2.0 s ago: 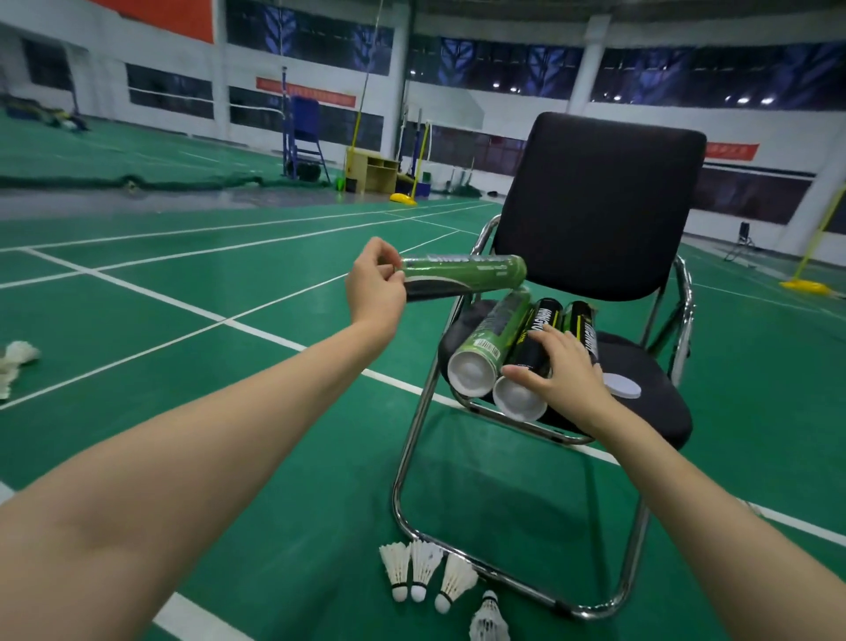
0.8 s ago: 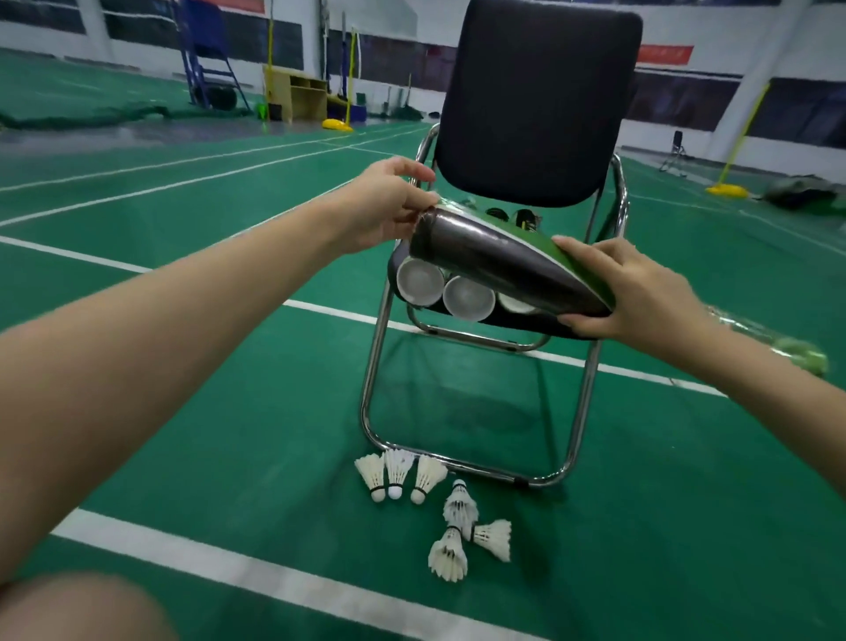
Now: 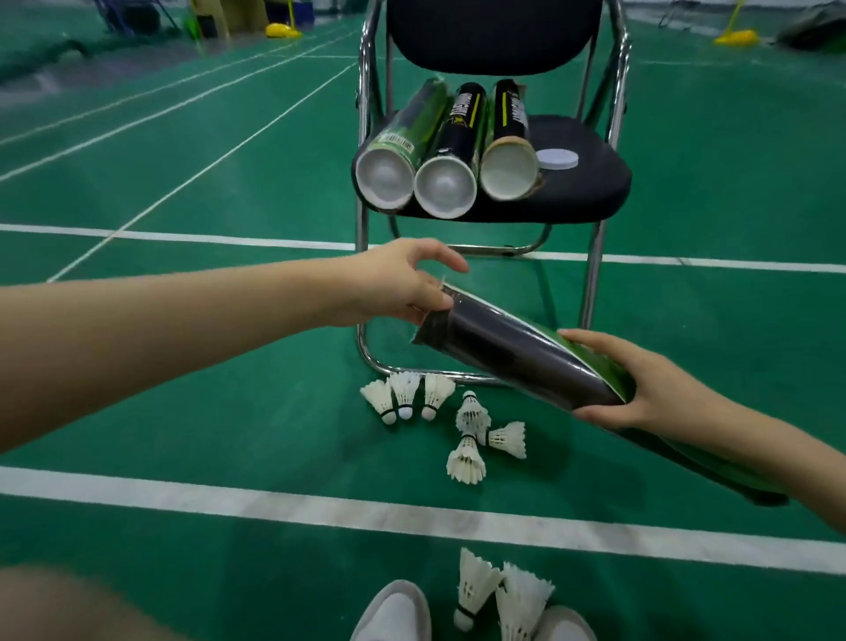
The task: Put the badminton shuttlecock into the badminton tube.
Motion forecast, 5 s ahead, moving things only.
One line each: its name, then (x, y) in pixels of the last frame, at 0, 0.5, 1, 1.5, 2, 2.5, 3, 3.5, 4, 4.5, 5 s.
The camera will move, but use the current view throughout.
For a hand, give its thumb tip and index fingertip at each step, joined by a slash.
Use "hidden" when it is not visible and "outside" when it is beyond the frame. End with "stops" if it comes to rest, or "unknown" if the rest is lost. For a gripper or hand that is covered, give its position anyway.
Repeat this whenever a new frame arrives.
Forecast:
green and black shuttlecock tube: (595, 387) (578, 445) (593, 512) (600, 541) (594, 550) (573, 535) (563, 543) (564, 542) (565, 546) (561, 545) (569, 543)
white feather shuttlecock: (465, 460) (465, 460) (465, 460) (465, 460) (448, 446) (415, 473) hidden hidden hidden hidden hidden
left hand: (449, 301)/(467, 273) (441, 394)/(444, 370) (456, 464)/(457, 437) (472, 465)/(470, 455) (445, 451)/(446, 446) (402, 468)/(405, 455) (416, 492)/(423, 473) (439, 505)/(433, 468) (452, 514)/(436, 467) (451, 511)/(433, 465) (447, 527)/(446, 497)
right hand: (571, 413)/(556, 331) (546, 469)/(532, 401) (555, 538)/(541, 467) (580, 577)/(568, 493) (567, 582)/(559, 506) (544, 563)/(536, 489) (523, 564)/(510, 492) (517, 556)/(505, 490) (508, 573)/(509, 504) (508, 572)/(511, 506) (507, 564)/(508, 498)

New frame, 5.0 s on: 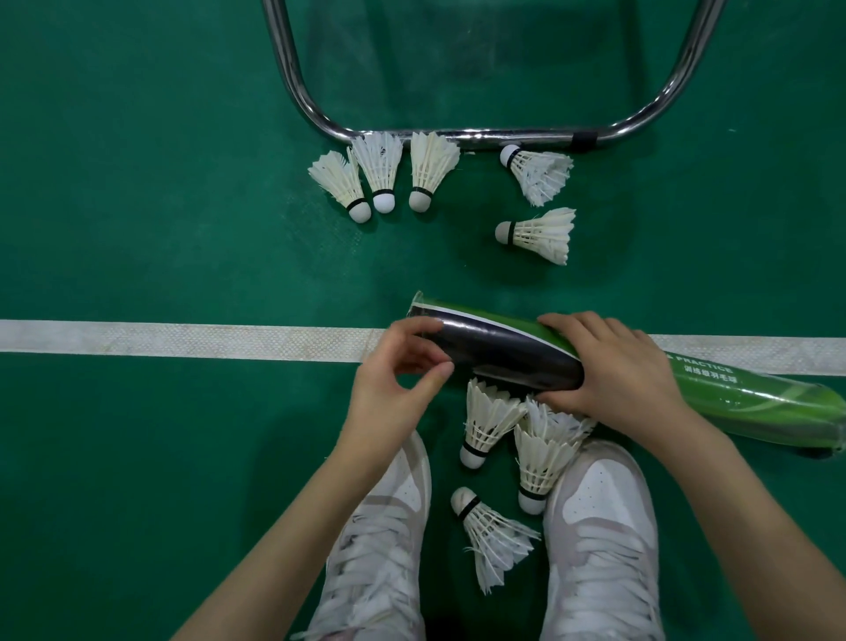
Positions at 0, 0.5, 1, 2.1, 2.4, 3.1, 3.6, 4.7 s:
white feather shuttlecock: (486, 422) (467, 415) (364, 357) (409, 328) hidden hidden hidden hidden
left hand: (448, 366)/(443, 328) (460, 402)/(477, 361) (345, 349)/(339, 302) (399, 332)/(401, 298) (440, 344)/(418, 298) (442, 343)/(435, 286) (461, 349)/(430, 275) (427, 312)/(420, 273)

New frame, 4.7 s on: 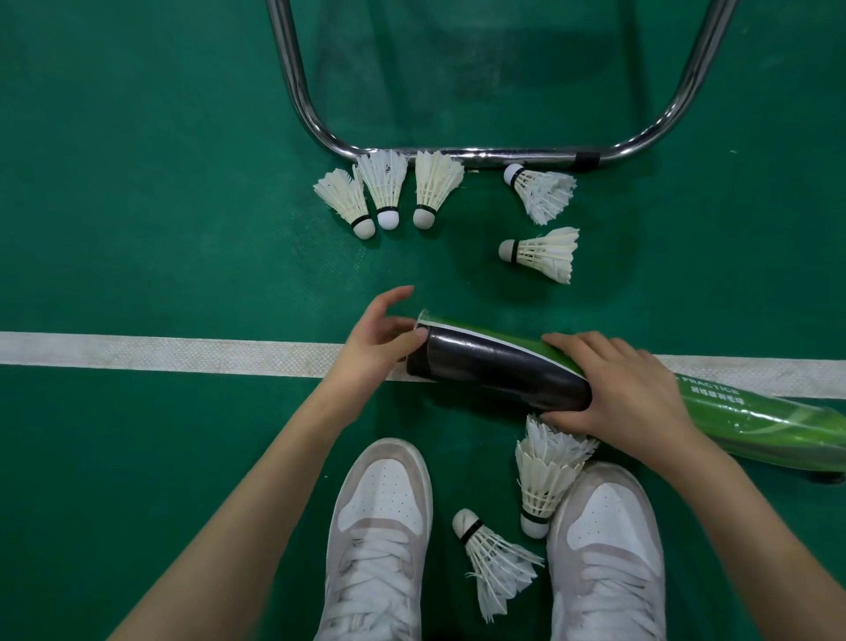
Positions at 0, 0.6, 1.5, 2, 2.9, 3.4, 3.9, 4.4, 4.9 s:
green and black shuttlecock tube: (627, 397) (593, 358) (601, 361) (603, 363) (612, 365) (611, 367) (616, 365) stops
white feather shuttlecock: (346, 202) (346, 201) (375, 321) hidden hidden hidden hidden hidden hidden
left hand: (428, 329)/(422, 290) (337, 205)/(326, 146) (363, 331)/(348, 289) (431, 334)/(413, 290) (441, 333)/(428, 283) (448, 346)/(435, 279) (432, 341)/(415, 277) (535, 418)/(538, 400) (541, 456)/(547, 412)
right hand: (537, 415)/(542, 333) (537, 395)/(535, 314) (535, 393)/(534, 314) (534, 396)/(534, 319) (535, 393)/(535, 316) (535, 392)/(535, 316) stops

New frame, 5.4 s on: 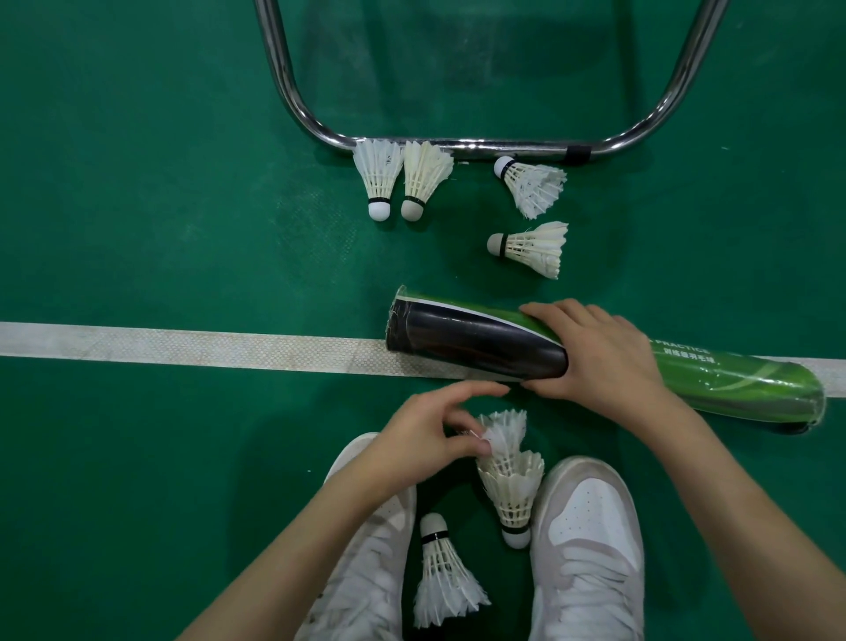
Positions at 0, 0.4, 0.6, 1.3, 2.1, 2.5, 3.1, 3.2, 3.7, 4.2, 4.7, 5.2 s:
white feather shuttlecock: (504, 440) (407, 351) (363, 325) (349, 317) hidden hidden hidden hidden hidden hidden hidden hidden
white feather shuttlecock: (513, 496) (513, 496) (513, 496) (513, 496) (513, 496) (513, 496) (513, 496) (513, 496) (513, 496) (513, 497) (506, 480) (436, 376)
left hand: (492, 445)/(512, 384) (388, 358)/(384, 307) (343, 332)/(336, 293) (337, 323)/(322, 294) (419, 335)/(399, 277) (433, 338)/(402, 269) (434, 337)/(414, 272) (423, 337)/(403, 282) (458, 386)/(454, 350) (509, 474)/(515, 428) (500, 465)/(513, 433) (413, 364)/(408, 323)

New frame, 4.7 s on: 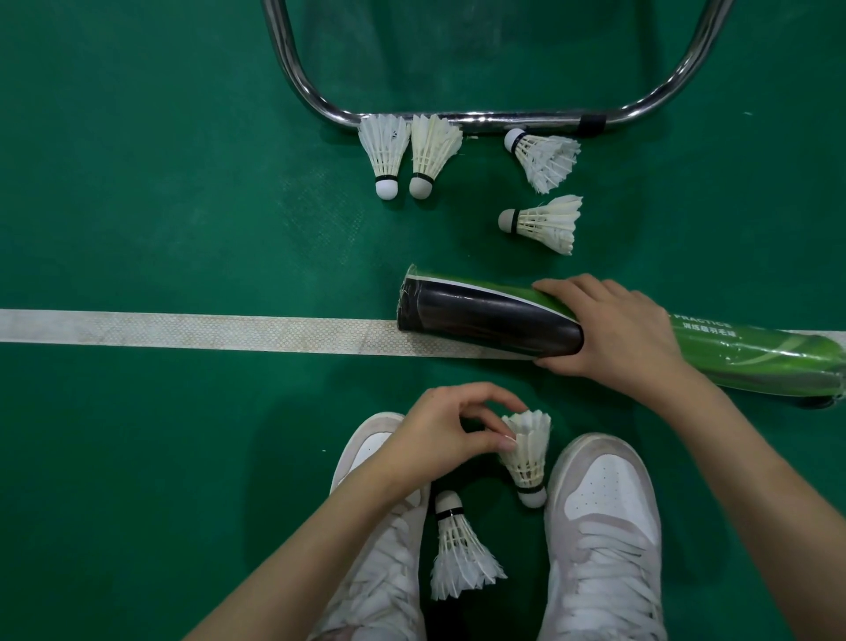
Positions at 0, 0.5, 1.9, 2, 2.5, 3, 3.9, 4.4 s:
green and black shuttlecock tube: (621, 336) (621, 335) (621, 339) (621, 338) (621, 336) (645, 351) (697, 414) (699, 398)
white feather shuttlecock: (526, 455) (456, 349) hidden hidden hidden hidden hidden hidden
frayed white feather shuttlecock: (461, 546) (461, 546) (461, 546) (461, 546) (461, 546) (461, 546) (475, 549) (428, 412)
left hand: (517, 443)/(529, 410) (428, 342)/(422, 301) (441, 324)/(417, 260) (442, 323)/(423, 257) (450, 321)/(410, 241) (443, 356)/(420, 288) (485, 544)/(512, 505) (413, 384)/(431, 367)
right hand: (536, 363)/(536, 286) (536, 365)/(536, 286) (537, 364)/(538, 288) (537, 365)/(538, 289) (535, 365)/(536, 287) (586, 397)/(580, 305) (610, 445)/(610, 345) (619, 428)/(622, 328)

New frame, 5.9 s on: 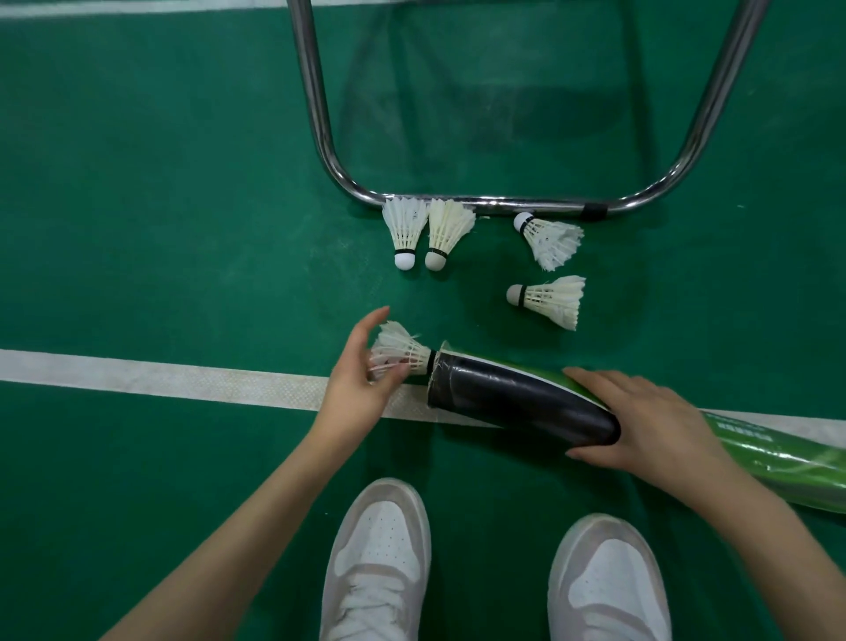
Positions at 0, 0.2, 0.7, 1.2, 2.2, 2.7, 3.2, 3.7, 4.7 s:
green and black shuttlecock tube: (641, 431) (623, 425) (627, 417) (623, 413) (617, 418) (617, 414) (619, 409) (617, 401) (614, 403)
white feather shuttlecock: (404, 231) (404, 231) (404, 231) (404, 231) (404, 231) (404, 231) (404, 231) (408, 233) (377, 351)
left hand: (405, 364)/(392, 309) (408, 372)/(415, 318) (455, 381)/(428, 309) (451, 372)/(432, 300) (459, 388)/(444, 322) (456, 387)/(435, 320) (441, 361)/(423, 305) (414, 235)/(405, 188) (373, 349)/(354, 313)
right hand: (558, 453)/(557, 363) (544, 447)/(542, 357) (540, 434)/(541, 345) (540, 432)/(540, 347) (542, 454)/(545, 373) (538, 440)/(538, 361) (538, 431)/(538, 350) (539, 422)/(537, 346) (539, 419)/(536, 345)

